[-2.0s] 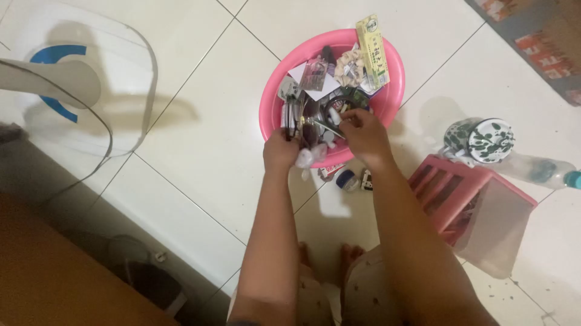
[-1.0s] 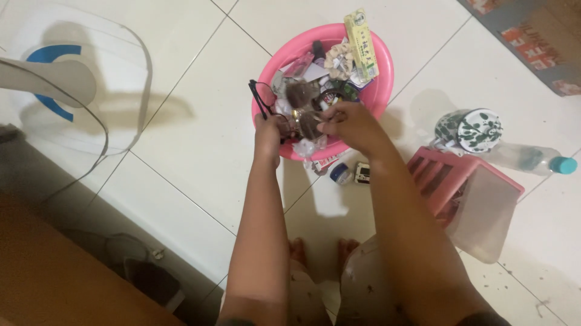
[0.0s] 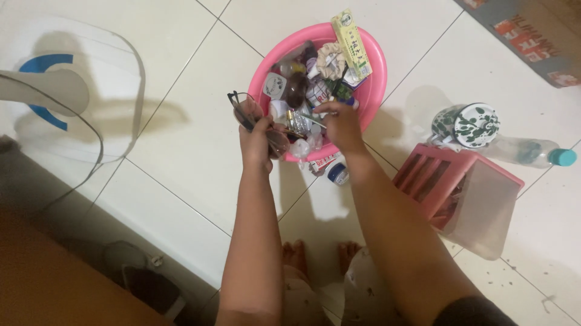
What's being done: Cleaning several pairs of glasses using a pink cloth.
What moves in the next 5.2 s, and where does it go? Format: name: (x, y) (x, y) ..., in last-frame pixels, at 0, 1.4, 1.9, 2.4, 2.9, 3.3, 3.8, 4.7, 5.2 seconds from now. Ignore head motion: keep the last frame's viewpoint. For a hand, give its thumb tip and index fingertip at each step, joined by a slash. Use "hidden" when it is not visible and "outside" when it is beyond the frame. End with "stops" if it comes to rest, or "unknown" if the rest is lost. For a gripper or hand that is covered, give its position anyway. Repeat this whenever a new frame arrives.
black thick-framed glasses: (248, 116) (259, 108) (201, 138) hidden hidden outside outside outside outside
brown-tinted sunglasses: (264, 129) (279, 126) (245, 194) hidden hidden outside hidden outside outside
round thin-framed glasses: hidden (300, 137) (289, 227) hidden hidden outside hidden outside outside
left hand: (270, 118)/(265, 115) (288, 117)/(291, 115) (262, 188)/(270, 145) unknown
right hand: (323, 120)/(315, 112) (308, 126)/(303, 125) outside unknown

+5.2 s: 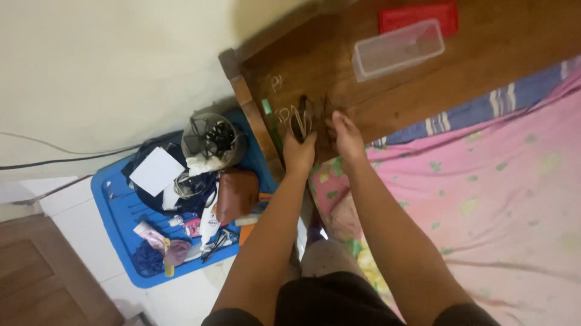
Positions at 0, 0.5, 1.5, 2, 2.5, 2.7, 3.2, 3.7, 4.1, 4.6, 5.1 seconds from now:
black thick-framed glasses: (305, 119) (297, 90) stops
brown-tinted sunglasses: (300, 136) (300, 131) (302, 129) (301, 135) (273, 144) (268, 156) (246, 187) (264, 176) (302, 179) (359, 223) (365, 191)
round thin-framed glasses: (334, 118) (324, 95) stops
pink cloth: (345, 216) (345, 216) (355, 188) (353, 181) (314, 151) (299, 141) (286, 172) (293, 194) (329, 178) (412, 201) (403, 214)
left hand: (314, 133)/(298, 120) (317, 123)/(308, 116) (313, 144)/(301, 125) (292, 137)/(302, 131) (293, 162)/(275, 131) (272, 180)/(258, 141) (256, 215)/(217, 161) (277, 202)/(271, 179) (317, 203)/(302, 175) (362, 239)/(373, 222) (351, 207)/(371, 180)
right hand: (336, 113)/(333, 112) (359, 177)/(392, 169) (350, 187)/(367, 179) (350, 182)/(366, 176) (312, 175)/(331, 120) (282, 153)/(321, 118) (294, 150)/(357, 86) (281, 163)/(350, 127) (322, 151)/(362, 125) (362, 178)/(448, 144) (368, 214)/(428, 182)

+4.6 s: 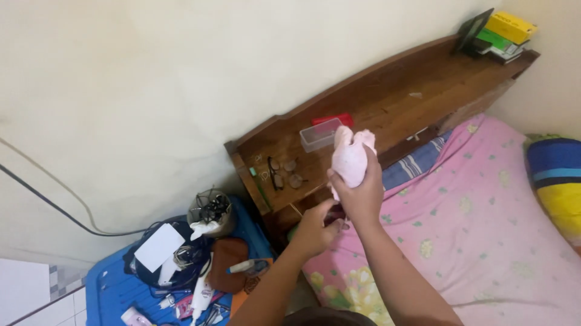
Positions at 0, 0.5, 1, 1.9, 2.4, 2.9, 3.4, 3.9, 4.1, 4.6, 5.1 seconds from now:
brown-tinted sunglasses: (336, 206) (335, 186) (268, 238) outside outside outside outside outside outside outside outside
pink cloth: (351, 158) (350, 174) (271, 217) outside outside outside outside outside outside outside outside
left hand: (341, 222)/(345, 208) (329, 199)/(339, 186) (271, 247)/(268, 234) outside outside outside outside outside outside outside outside
right hand: (330, 173)/(366, 145) (339, 196)/(366, 170) (277, 235)/(277, 201) outside outside outside outside outside outside outside outside

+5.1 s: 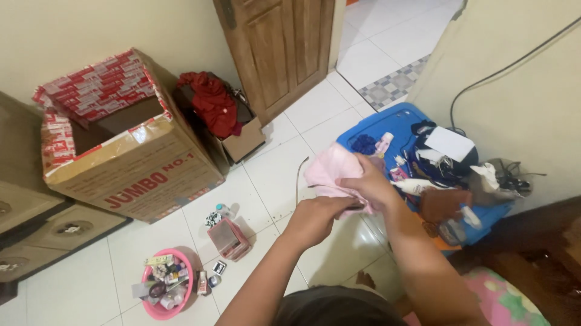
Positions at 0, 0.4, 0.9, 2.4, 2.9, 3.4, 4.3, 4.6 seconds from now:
brown-tinted sunglasses: (340, 201) (321, 192) (325, 200) (317, 159) (303, 166) (308, 163) (346, 196) (345, 192)
pink cloth: (336, 174) (356, 170) (340, 175) (338, 158) (375, 174) (350, 196) (366, 167) (364, 162)
left hand: (329, 213)/(354, 200) (314, 212)/(342, 198) (331, 215)/(352, 204) (323, 171)/(325, 152) (294, 163)/(307, 149) (312, 168)/(317, 160) (343, 195)/(344, 196) (345, 194)/(347, 195)
right hand: (338, 181)/(343, 157) (363, 161)/(365, 148) (336, 182)/(341, 157) (349, 173)/(365, 155) (403, 163)/(386, 149) (380, 178)/(355, 178) (368, 181)/(376, 157) (377, 190)/(380, 157)

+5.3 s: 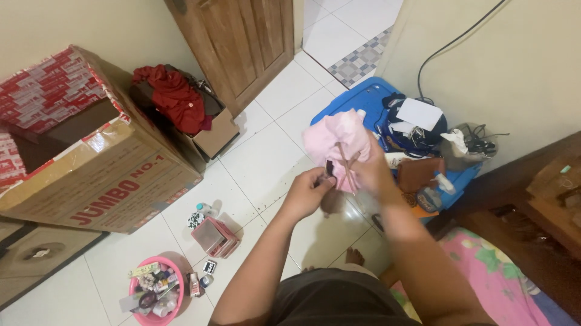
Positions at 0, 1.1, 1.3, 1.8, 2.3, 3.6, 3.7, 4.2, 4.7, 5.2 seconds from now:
brown-tinted sunglasses: (331, 179) (316, 157) (317, 155) (317, 157) (361, 175) outside outside outside stops
round thin-framed glasses: hidden hidden hidden hidden outside outside outside outside outside (474, 161)
pink cloth: (338, 145) (338, 157) (340, 155) (375, 128) (386, 138) outside outside outside outside (509, 122)
left hand: (333, 181)/(330, 186) (319, 160)/(327, 152) (317, 159)/(329, 157) (313, 157)/(323, 163) (380, 180)/(378, 183) outside outside outside outside (476, 160)/(475, 158)
right hand: (342, 156)/(352, 128) (325, 178)/(342, 135) (328, 173)/(338, 138) (380, 138)/(390, 118) (379, 157)/(410, 131) outside outside outside outside (507, 129)/(520, 122)

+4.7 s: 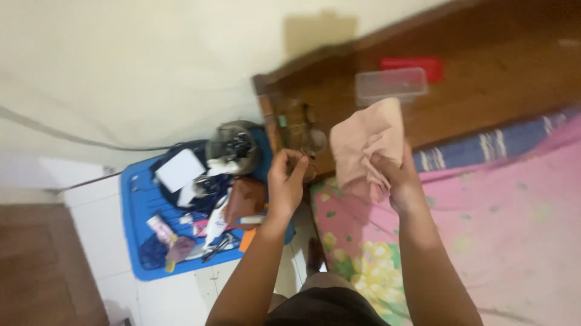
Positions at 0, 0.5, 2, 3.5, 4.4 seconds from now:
round thin-framed glasses: (311, 156) (188, 320) outside outside outside
pink cloth: (367, 147) (157, 282) outside outside outside
left hand: (305, 159)/(303, 162) (185, 324)/(182, 325) outside outside outside
right hand: (376, 157)/(386, 138) (158, 297)/(166, 264) outside outside outside

